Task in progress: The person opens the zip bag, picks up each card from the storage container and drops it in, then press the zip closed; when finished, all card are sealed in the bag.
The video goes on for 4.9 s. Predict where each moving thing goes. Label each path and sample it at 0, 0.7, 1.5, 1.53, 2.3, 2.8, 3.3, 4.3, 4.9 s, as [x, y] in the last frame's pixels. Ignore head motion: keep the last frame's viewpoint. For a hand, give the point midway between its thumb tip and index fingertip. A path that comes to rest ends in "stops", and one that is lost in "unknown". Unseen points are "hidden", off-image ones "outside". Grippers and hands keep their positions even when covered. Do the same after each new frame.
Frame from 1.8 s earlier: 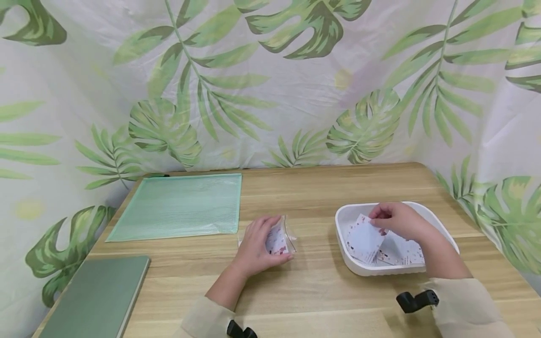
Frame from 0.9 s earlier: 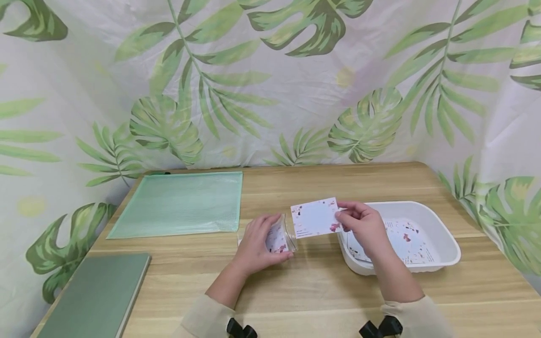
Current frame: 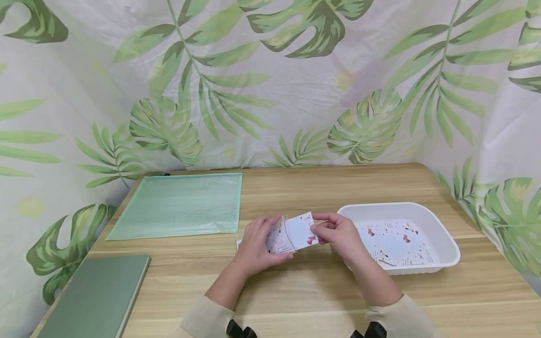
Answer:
white patterned card: [296, 233] [285, 235] [277, 240] stops
white patterned card: [366, 241] [366, 241] [366, 241] [366, 241] [366, 241] [366, 241] [361, 243] [362, 206] [315, 222]
right hand: [302, 222] [293, 225] [276, 233] [276, 233] [338, 215] [345, 230] [346, 231] [364, 191] [325, 208]

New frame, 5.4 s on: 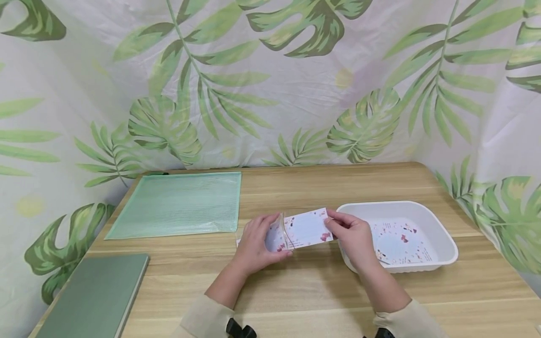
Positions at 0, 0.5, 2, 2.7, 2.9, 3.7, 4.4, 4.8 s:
white patterned card: [306, 229] [296, 230] [277, 239] stops
white patterned card: [391, 245] [391, 245] [391, 245] [391, 245] [391, 245] [394, 245] [378, 211] [333, 213]
right hand: [314, 216] [301, 217] [302, 217] [359, 219] [370, 230] [374, 230] [380, 195] [343, 201]

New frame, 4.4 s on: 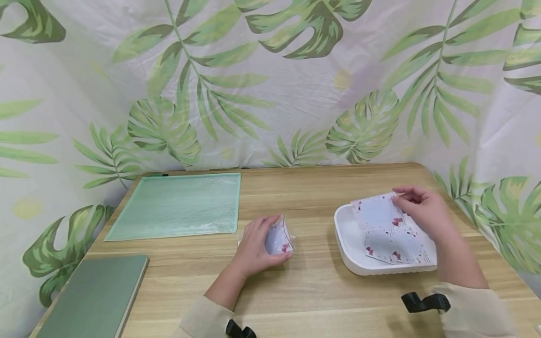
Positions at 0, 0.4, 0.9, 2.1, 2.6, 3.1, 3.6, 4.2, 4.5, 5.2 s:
white patterned card: [377, 212] [332, 215] [310, 230] [286, 236] [277, 239] stops
right hand: [379, 196] [342, 202] [320, 216] [294, 227] [283, 231] [304, 223] [358, 216] [378, 230] [376, 231] [382, 222]

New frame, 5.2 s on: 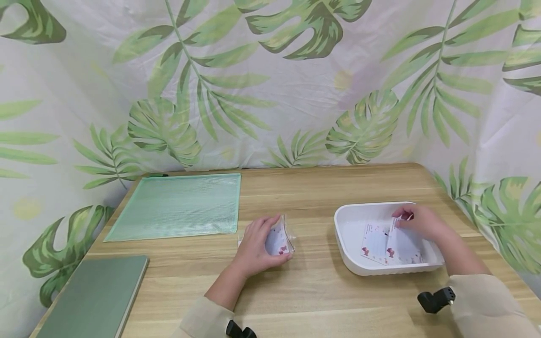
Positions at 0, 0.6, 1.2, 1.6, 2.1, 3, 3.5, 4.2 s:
white patterned card: [405, 241] [380, 212] [319, 224] [308, 231] [298, 233] [280, 238] stops
right hand: [382, 222] [381, 196] [326, 209] [315, 217] [302, 217] [285, 229] [283, 228] [356, 218]

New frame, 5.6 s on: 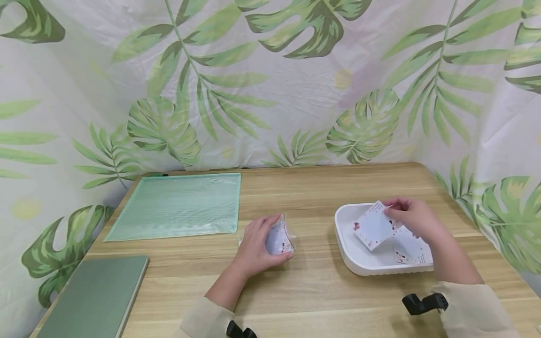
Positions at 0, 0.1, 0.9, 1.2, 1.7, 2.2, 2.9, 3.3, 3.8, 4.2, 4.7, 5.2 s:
white patterned card: [374, 225] [373, 220] [312, 222] [308, 226] [307, 226] [303, 230] [280, 237] [276, 240] stops
right hand: [371, 208] [372, 202] [321, 209] [317, 213] [315, 213] [309, 216] [284, 226] [276, 231] [303, 219] [350, 212] [380, 227] [381, 233]

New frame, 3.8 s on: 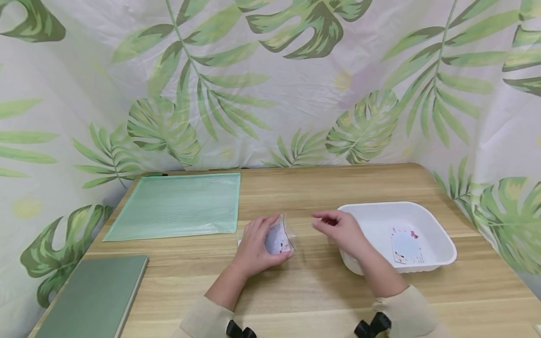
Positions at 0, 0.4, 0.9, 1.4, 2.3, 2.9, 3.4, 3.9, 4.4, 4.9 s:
white patterned card: [407, 246] [407, 246] [407, 246] [407, 247] [389, 229] [349, 211] [307, 227] [299, 232] [291, 231] [277, 237]
right hand: [303, 219] [350, 212] [379, 227] [380, 233] [379, 211] [356, 195] [315, 213] [305, 214] [299, 219] [281, 228]

